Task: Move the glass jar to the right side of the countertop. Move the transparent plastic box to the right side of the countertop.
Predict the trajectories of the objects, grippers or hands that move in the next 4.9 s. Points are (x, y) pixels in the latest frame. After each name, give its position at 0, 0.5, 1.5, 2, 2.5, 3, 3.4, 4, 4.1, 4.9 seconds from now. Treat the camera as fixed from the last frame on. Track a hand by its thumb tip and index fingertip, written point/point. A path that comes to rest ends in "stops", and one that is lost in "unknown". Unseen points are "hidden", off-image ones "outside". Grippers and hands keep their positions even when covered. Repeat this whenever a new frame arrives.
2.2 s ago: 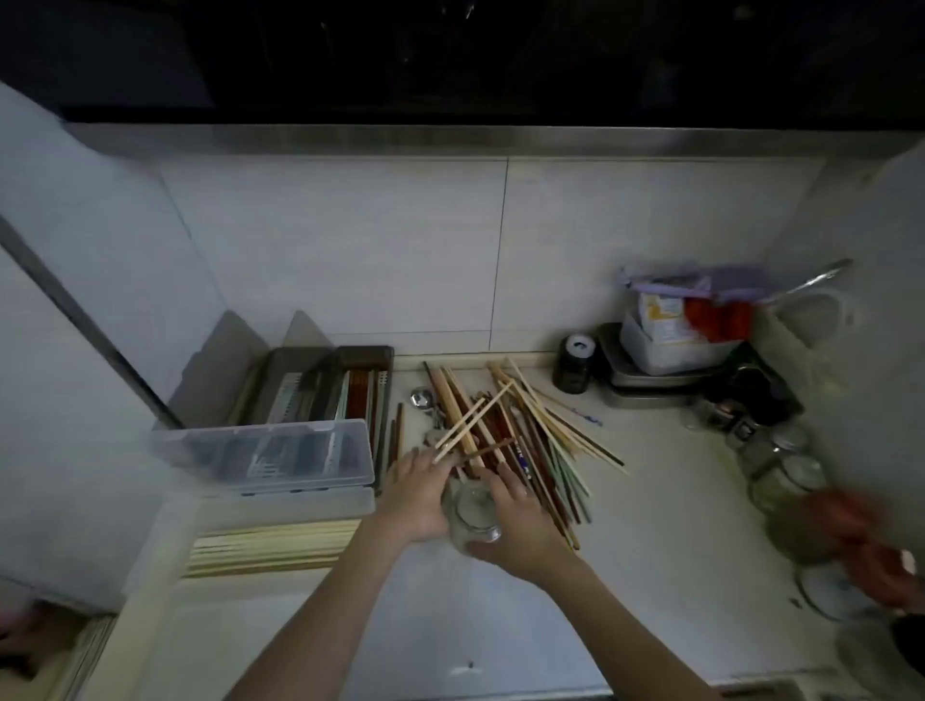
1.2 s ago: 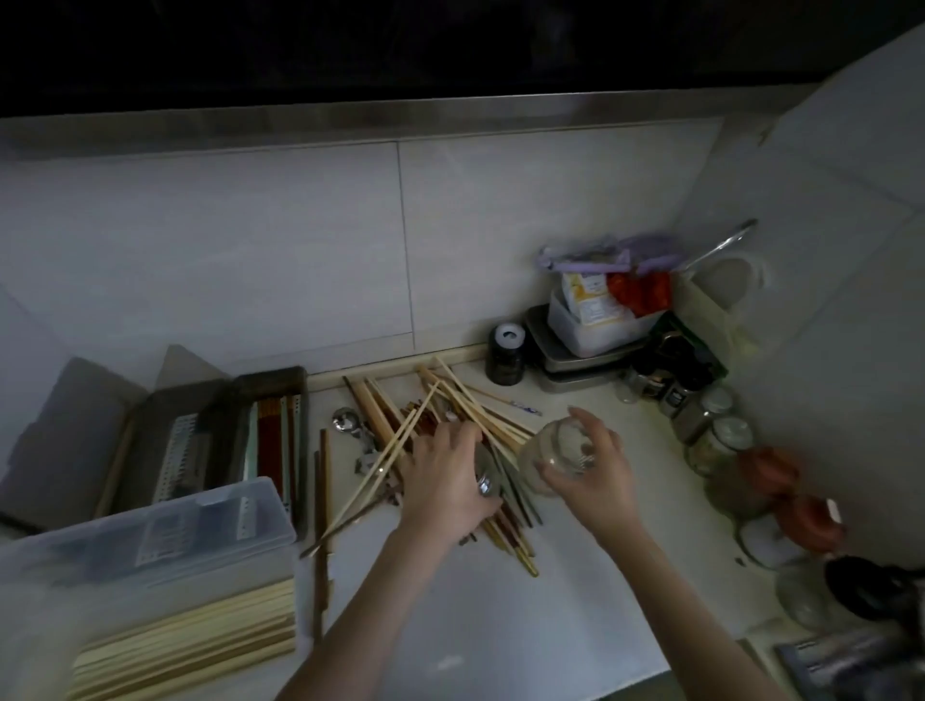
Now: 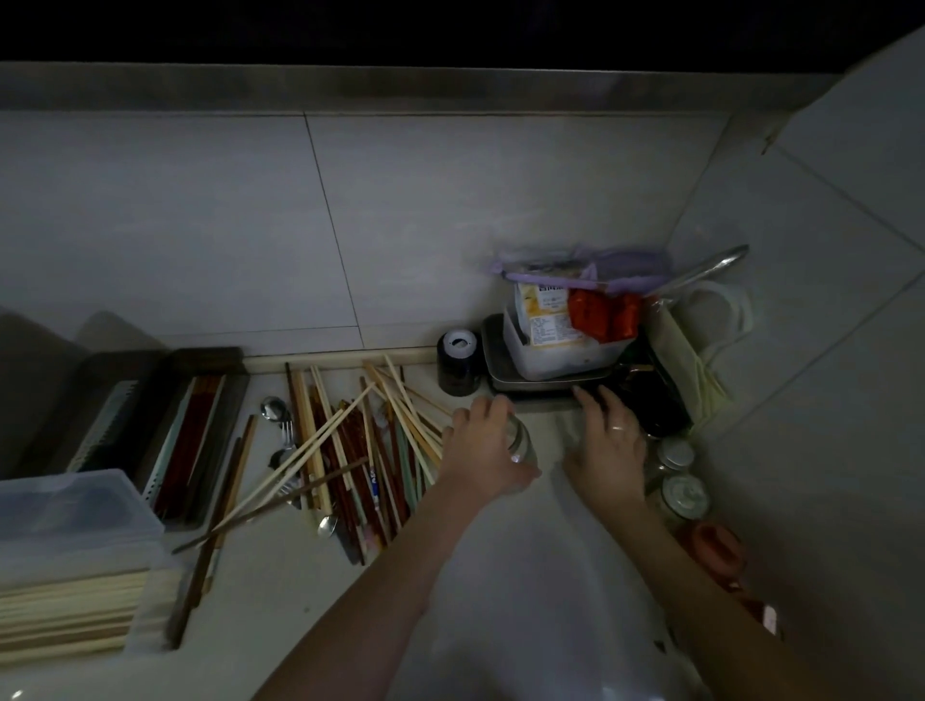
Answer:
small clear glass jar: (513, 441) (535, 424) (542, 431) (564, 419) stops
transparent plastic box with hinged lid: (79, 578) (79, 578) (79, 578) (79, 578) (79, 578) (111, 549) (206, 530) (490, 517) (533, 537) (599, 556)
left hand: (539, 470)/(510, 412) (545, 451)/(522, 382) (528, 489)/(552, 430) (463, 460)/(479, 425) (203, 509)/(206, 523) (25, 592)/(46, 597) (62, 550)/(77, 561) (352, 485)/(357, 444) (394, 499)/(402, 458) (390, 558)/(410, 501)
right hand: (564, 455)/(579, 388) (508, 455)/(540, 403) (558, 448)/(560, 394) (523, 479)/(511, 417) (198, 549)/(221, 527) (158, 579)/(177, 544) (264, 538)/(261, 518) (561, 641)/(566, 613) (596, 681)/(606, 655) (603, 682)/(632, 692)

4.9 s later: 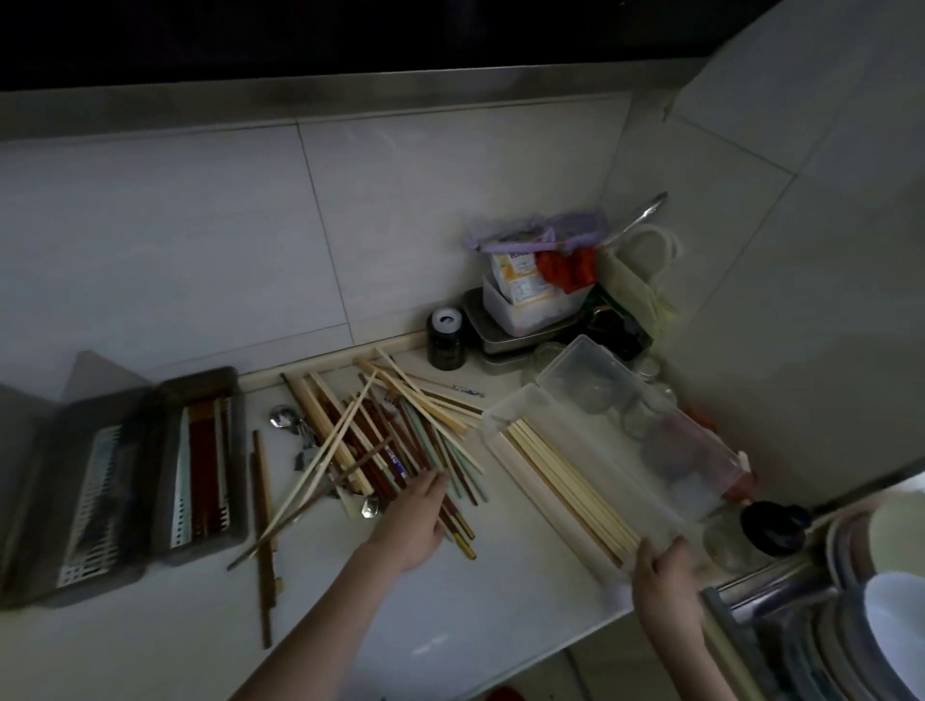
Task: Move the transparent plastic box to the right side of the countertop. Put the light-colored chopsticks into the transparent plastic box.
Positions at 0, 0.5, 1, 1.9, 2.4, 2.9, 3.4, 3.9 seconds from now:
light bamboo chopstick: hidden (333, 442) (334, 434) (365, 450) (519, 416) (538, 449) (619, 497) hidden
brown wooden chopstick: (311, 502) (311, 502) (311, 502) (387, 508) (417, 483) (408, 481) (408, 458) (434, 428)
left hand: (442, 512)/(446, 461) (382, 505)/(381, 455) (342, 494)/(346, 475) (367, 439)/(370, 432) (425, 430)/(435, 435) (450, 469)/(429, 451) (447, 418)/(439, 423) (446, 436)/(448, 425)
right hand: (645, 544)/(665, 547) (422, 505)/(427, 467) (394, 491)/(395, 453) (390, 489)/(376, 466) (508, 433)/(490, 427) (584, 421)/(603, 419) (561, 456)/(544, 428) (446, 447)/(446, 420)

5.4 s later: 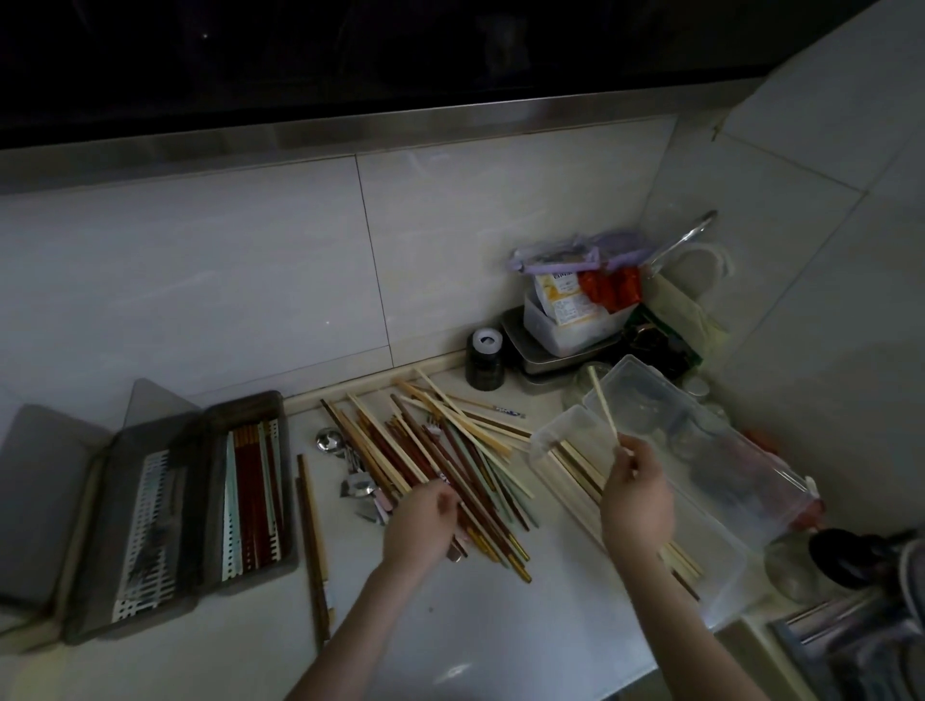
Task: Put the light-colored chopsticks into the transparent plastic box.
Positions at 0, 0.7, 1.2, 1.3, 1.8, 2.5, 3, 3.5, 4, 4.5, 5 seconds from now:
pale bamboo chopstick: (616, 437) (605, 490) hidden hidden hidden hidden hidden hidden hidden hidden hidden
light wooden chopstick: hidden hidden (388, 474) (388, 470) (577, 399) (607, 495) hidden hidden hidden hidden hidden
light bamboo chopstick: hidden hidden (406, 460) (406, 460) (406, 460) (405, 452) (469, 461) (625, 492) hidden hidden hidden
tan wooden chopstick: hidden hidden hidden hidden hidden hidden hidden hidden (384, 466) (390, 473) (489, 418)
left hand: (455, 495)/(461, 497) (436, 507)/(423, 508) (400, 493)/(416, 509) (394, 476)/(411, 492) (505, 501)/(502, 523) (408, 504)/(400, 509) (436, 465)/(438, 468) (419, 462)/(421, 465) (382, 491)/(379, 486) (400, 490)/(386, 492) (482, 463)/(495, 470)
right hand: (631, 450)/(621, 440) (628, 523)/(623, 516) (627, 495)/(615, 474) (619, 483)/(607, 460) (573, 430)/(558, 428) (628, 509)/(608, 477) (513, 464)/(487, 427) (598, 487)/(579, 450) (620, 511)/(611, 475) (617, 514)/(604, 483) (487, 466)/(466, 471)

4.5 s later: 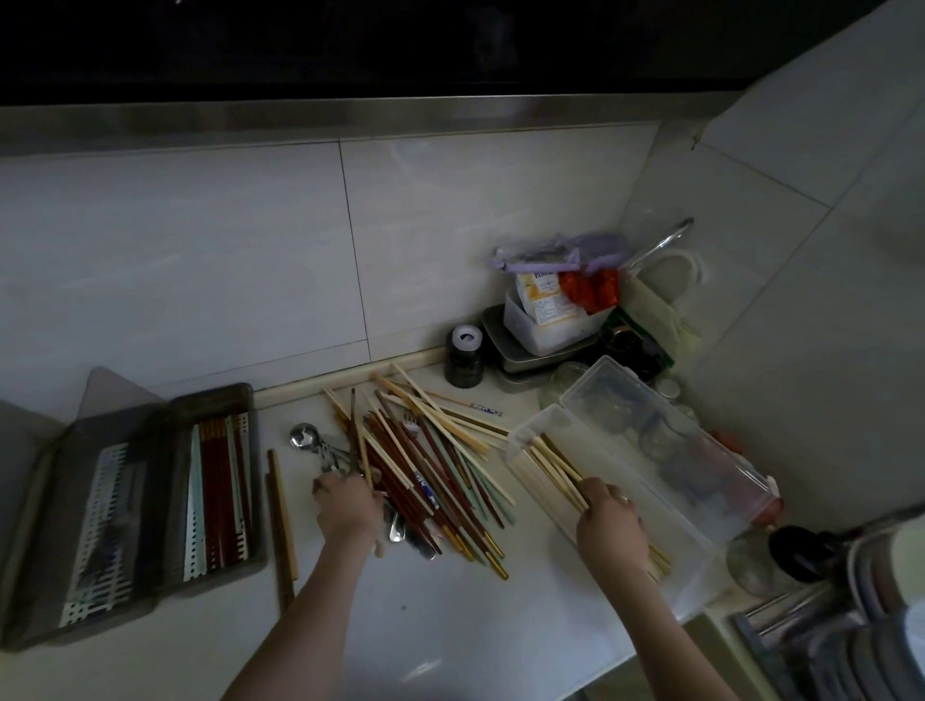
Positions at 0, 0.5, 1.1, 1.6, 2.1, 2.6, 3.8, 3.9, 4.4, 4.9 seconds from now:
tan wooden chopstick: (366, 470) (469, 416) (584, 442) (585, 490) hidden hidden hidden hidden hidden hidden
long brown wooden chopstick: (277, 556) (277, 556) (277, 556) (270, 532) (294, 550) (424, 494) (498, 499) (507, 503) (618, 492) hidden
tan chopstick with patterned end: (286, 528) (286, 528) (286, 528) (275, 517) (271, 500) (373, 443) (498, 478) (506, 483) (466, 493) (493, 478)
left hand: (375, 487)/(360, 489) (461, 461)/(474, 468) (298, 534)/(302, 551) (316, 586)/(291, 564) (295, 502)/(308, 529) (421, 445)/(437, 434) (496, 486)/(519, 478) (502, 486)/(527, 485) (457, 485)/(485, 490) (479, 487)/(502, 488)
right hand: (591, 512)/(579, 482) (466, 463)/(444, 469) (604, 468)/(598, 450) (616, 525)/(581, 506) (571, 490)/(546, 480) (441, 480)/(426, 481) (500, 469)/(489, 455) (488, 469)/(478, 469) (595, 483)/(590, 444) (535, 451)/(528, 437)

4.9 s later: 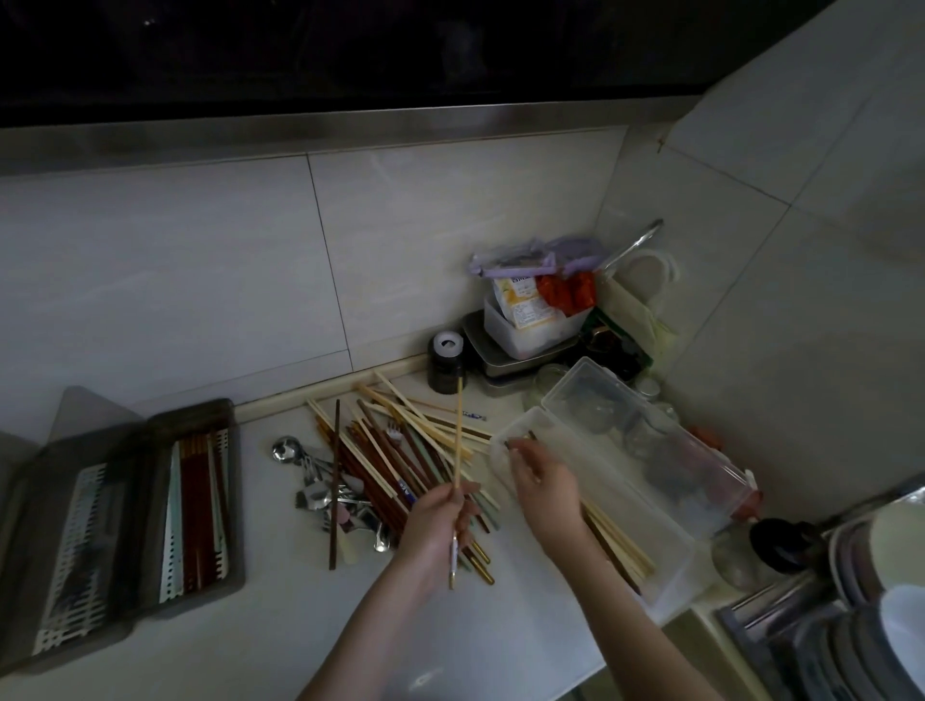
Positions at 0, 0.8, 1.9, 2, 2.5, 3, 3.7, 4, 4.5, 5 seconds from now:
tan chopstick with patterned end: (455, 481) (571, 494) hidden hidden hidden hidden hidden hidden hidden hidden
dark brown chopstick: (335, 484) (335, 471) (331, 475) (330, 476) (329, 471) (323, 466) (322, 500) stops
pale bamboo chopstick: hidden hidden hidden hidden hidden (350, 451) (342, 437) (427, 414) (570, 438) hidden
pale bamboo chopstick: hidden hidden hidden hidden hidden (341, 452) (341, 441) (421, 418) (417, 434) (483, 442)
left hand: (460, 492)/(483, 492) (372, 518)/(375, 522) (400, 537)/(392, 487) (402, 535)/(392, 486) (399, 534)/(394, 489) (391, 506)/(370, 503) (345, 471)/(356, 487) (412, 475)/(432, 496) (413, 484)/(434, 496) (471, 494)/(490, 516)
right hand: (515, 454)/(508, 440) (586, 510)/(562, 497) (455, 490)/(456, 477) (458, 482)/(460, 472) (458, 484)/(467, 472) (455, 505)/(463, 511) (436, 468)/(439, 469) (420, 425)/(395, 434) (582, 445)/(563, 451) (544, 467)/(547, 441)

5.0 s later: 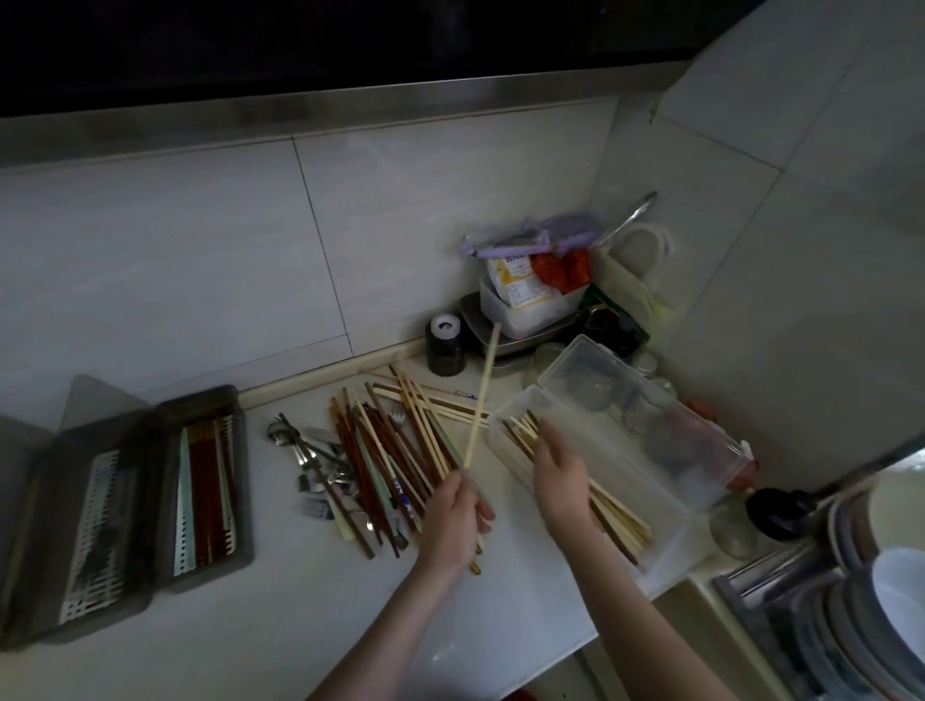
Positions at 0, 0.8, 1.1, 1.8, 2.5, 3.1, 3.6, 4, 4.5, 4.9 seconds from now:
pale bamboo chopstick: (477, 419) (569, 474) hidden hidden hidden hidden hidden hidden hidden hidden
light bamboo chopstick: (382, 455) (382, 451) (387, 450) (529, 390) (567, 471) hidden hidden hidden hidden hidden
brown wooden chopstick: hidden hidden hidden hidden (385, 437) (430, 432) (589, 411) (615, 431) (572, 463) hidden
dark red chopstick: hidden hidden hidden hidden (422, 450) (452, 461) (477, 471) stops
left hand: (467, 470)/(485, 490) (405, 496)/(401, 495) (415, 486)/(406, 502) (493, 490)/(484, 503) (390, 490)/(389, 491) (440, 467)/(407, 447) (465, 524)/(464, 480) (441, 507)/(432, 477) (442, 456)/(418, 449) (451, 462)/(430, 463)
right hand: (538, 442)/(542, 417) (580, 492)/(556, 481) (576, 486)/(549, 478) (536, 425)/(520, 407) (582, 489)/(567, 490) (486, 443)/(478, 431) (576, 428)/(568, 424) (611, 445)/(600, 443) (605, 497)/(586, 478) (594, 496)/(577, 485)

